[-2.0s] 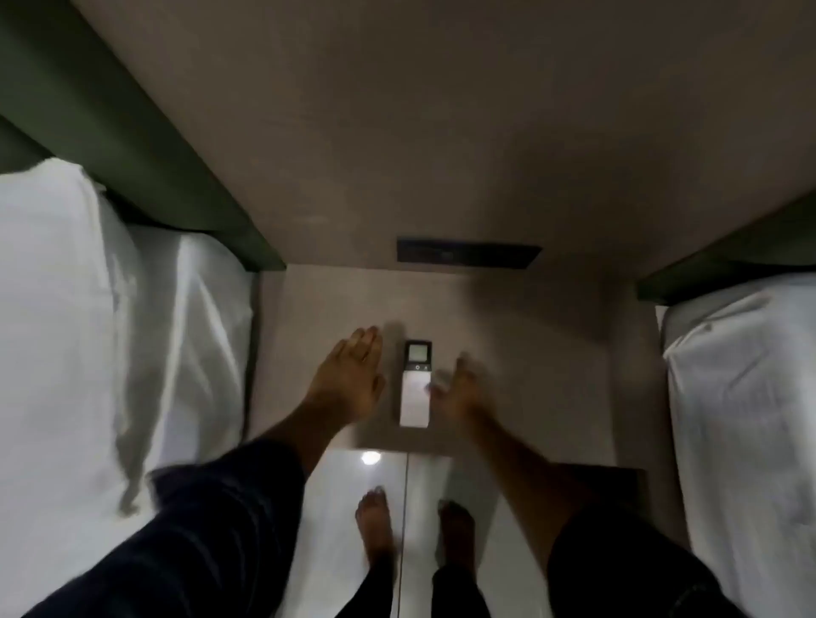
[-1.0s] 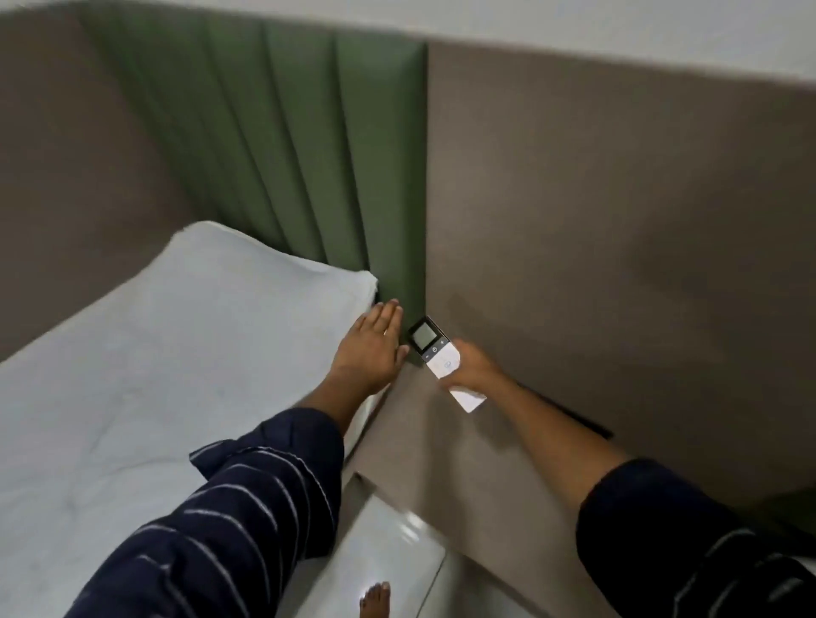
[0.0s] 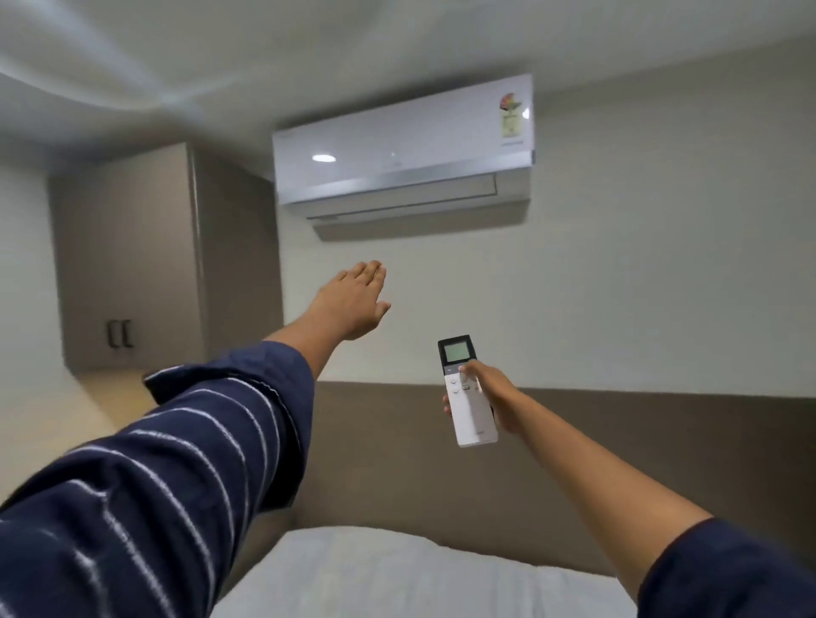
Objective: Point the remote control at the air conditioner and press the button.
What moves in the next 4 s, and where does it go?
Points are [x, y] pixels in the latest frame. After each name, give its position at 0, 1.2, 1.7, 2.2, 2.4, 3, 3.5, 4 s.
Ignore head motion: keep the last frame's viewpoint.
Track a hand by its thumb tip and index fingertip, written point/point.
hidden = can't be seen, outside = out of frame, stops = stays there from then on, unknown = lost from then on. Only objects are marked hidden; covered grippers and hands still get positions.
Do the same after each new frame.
white remote control with black display: [467, 391] [455, 283] [453, 289] [448, 293] [448, 296] [460, 299] [456, 301] [456, 308]
left hand: [386, 298]/[381, 260] [379, 227]/[365, 187] [379, 238]/[365, 199] [377, 247]/[363, 208] [379, 255]/[365, 215] [389, 247]/[372, 209] [389, 250]/[374, 211] [388, 260]/[370, 220]
right hand: [464, 377]/[453, 388] [451, 266]/[436, 279] [451, 276]/[434, 286] [450, 286]/[435, 287] [446, 289]/[432, 293] [456, 290]/[442, 294] [454, 295]/[441, 294] [453, 300]/[442, 299]

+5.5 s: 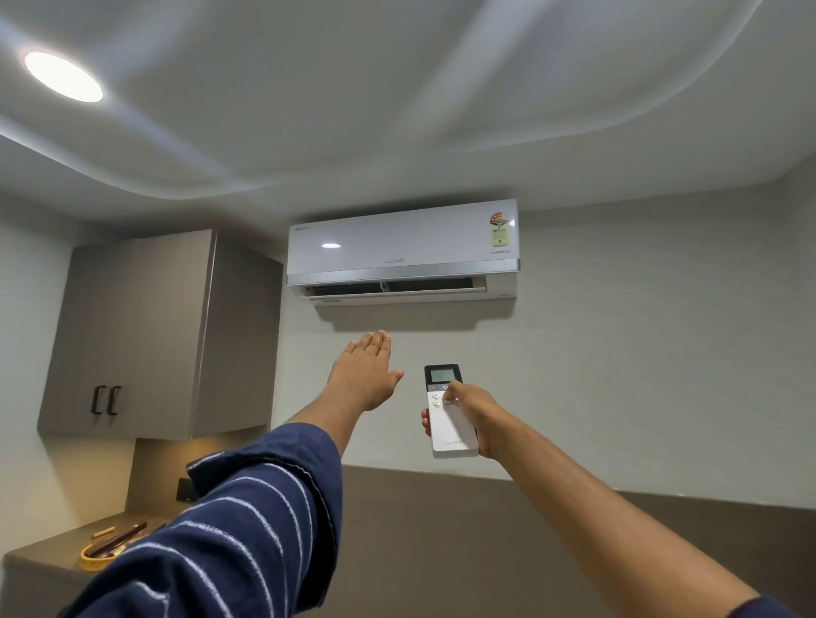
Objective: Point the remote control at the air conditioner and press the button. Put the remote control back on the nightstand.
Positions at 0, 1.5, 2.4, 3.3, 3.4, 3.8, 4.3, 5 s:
white remote control with black display: [450, 412] [455, 407] [448, 414] outside outside hidden hidden hidden
left hand: [398, 367]/[385, 329] [404, 371]/[391, 334] [399, 376]/[387, 341] [724, 555]/[696, 494] outside/[787, 547] outside unknown
right hand: [446, 406]/[434, 407] [450, 402]/[439, 404] [444, 408]/[434, 408] outside/[815, 612] outside unknown

